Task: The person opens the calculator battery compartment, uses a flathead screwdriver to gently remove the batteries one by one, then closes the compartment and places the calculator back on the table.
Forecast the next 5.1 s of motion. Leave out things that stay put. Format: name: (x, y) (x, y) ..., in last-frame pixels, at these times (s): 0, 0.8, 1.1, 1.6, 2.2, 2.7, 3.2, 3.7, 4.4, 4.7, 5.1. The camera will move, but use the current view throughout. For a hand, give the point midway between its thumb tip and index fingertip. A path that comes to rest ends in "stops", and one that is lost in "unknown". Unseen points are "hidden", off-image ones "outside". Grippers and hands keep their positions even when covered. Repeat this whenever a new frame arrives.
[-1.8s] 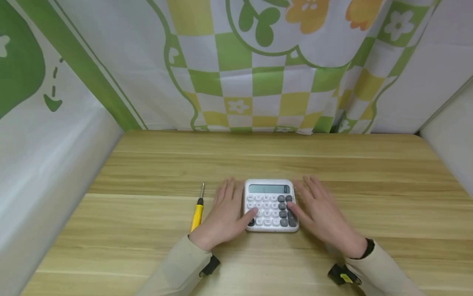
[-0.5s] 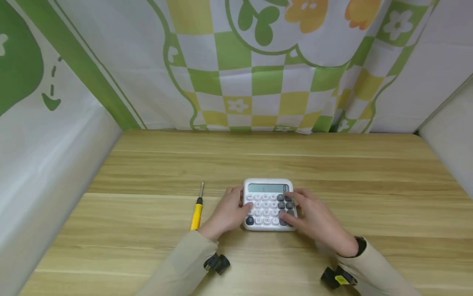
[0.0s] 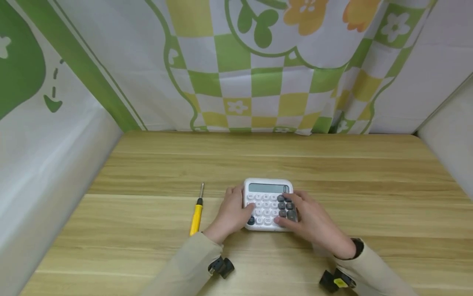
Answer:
white calculator: (269, 205) (270, 206) (270, 204) (270, 203) (270, 198) (271, 196) (271, 195) (270, 199) stops
left hand: (244, 192) (239, 190) (243, 191) (250, 193) (260, 193) (262, 191) (258, 191) (254, 190) (244, 190) stops
right hand: (273, 204) (270, 199) (268, 198) (268, 198) (267, 191) (268, 191) (266, 194) (277, 194) (281, 193) stops

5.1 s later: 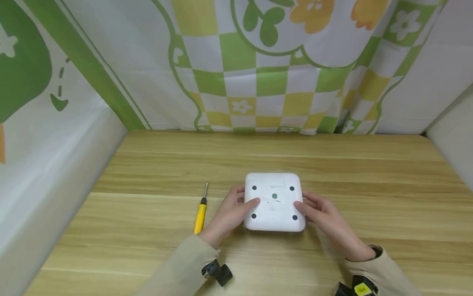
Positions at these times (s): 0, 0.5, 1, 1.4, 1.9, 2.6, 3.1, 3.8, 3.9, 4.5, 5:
left hand: (246, 193) (248, 197) (248, 199) (248, 200) (247, 200) (249, 202) (248, 201) (248, 201) (247, 198) (256, 199) (255, 200)
right hand: (287, 195) (287, 199) (287, 202) (287, 203) (287, 202) (287, 203) (287, 203) (286, 202) (287, 201) (278, 195) (270, 190)

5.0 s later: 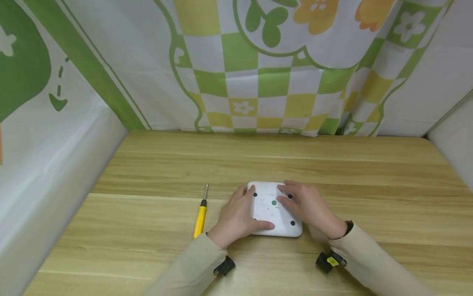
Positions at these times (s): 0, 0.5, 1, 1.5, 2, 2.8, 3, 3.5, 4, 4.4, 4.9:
small white battery cover: (272, 189) (272, 189) (269, 189) (268, 189) (267, 189) (268, 184) (268, 185) (268, 186) (270, 185) (276, 184) (289, 184)
right hand: (271, 192) (267, 190) (266, 191) (266, 192) (266, 191) (266, 183) (266, 185) (265, 189) (268, 187) (272, 185) (285, 185)

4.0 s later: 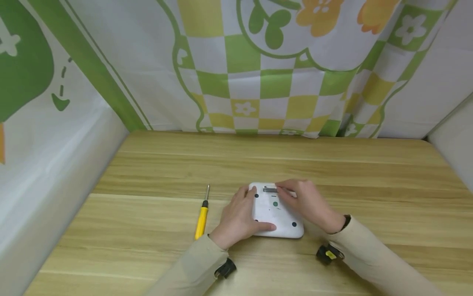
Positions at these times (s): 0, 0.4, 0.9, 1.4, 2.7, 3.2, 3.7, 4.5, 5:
small white battery cover: (271, 186) (277, 185) (290, 185) (303, 187) (328, 192) (331, 194) (328, 197) stops
right hand: (269, 188) (274, 186) (286, 186) (299, 188) (322, 191) (326, 194) (323, 198) (323, 201) (318, 197)

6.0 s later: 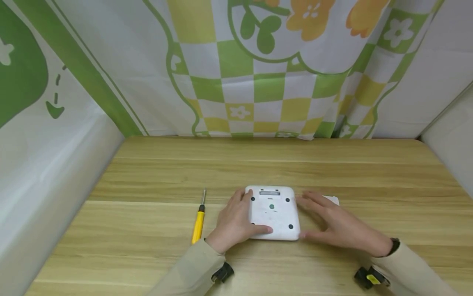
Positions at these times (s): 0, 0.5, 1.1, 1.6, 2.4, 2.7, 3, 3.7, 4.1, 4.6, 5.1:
yellow-handled screwdriver: (200, 217) (200, 217) (200, 217) (200, 217) (200, 217) (200, 217) (200, 217) (200, 217) (204, 199) (204, 196) (209, 196)
left hand: (254, 207) (254, 206) (254, 206) (254, 207) (251, 209) (241, 211) (230, 213) (216, 212) (208, 208) (199, 206) (203, 206)
right hand: (289, 214) (282, 217) (279, 218) stops

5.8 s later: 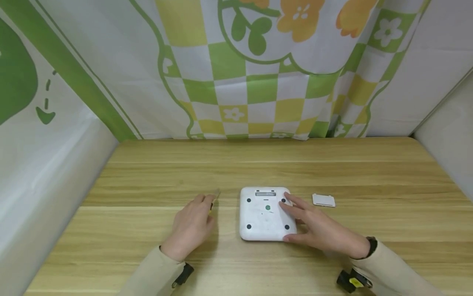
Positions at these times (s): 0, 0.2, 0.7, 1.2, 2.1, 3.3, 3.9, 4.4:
yellow-handled screwdriver: (211, 206) (215, 207) (225, 208) (231, 206) (244, 195) (231, 171) (240, 190) (234, 193)
left hand: (206, 206) (209, 205) (221, 205) (226, 203) (231, 200) (246, 190) (233, 193) (230, 194)

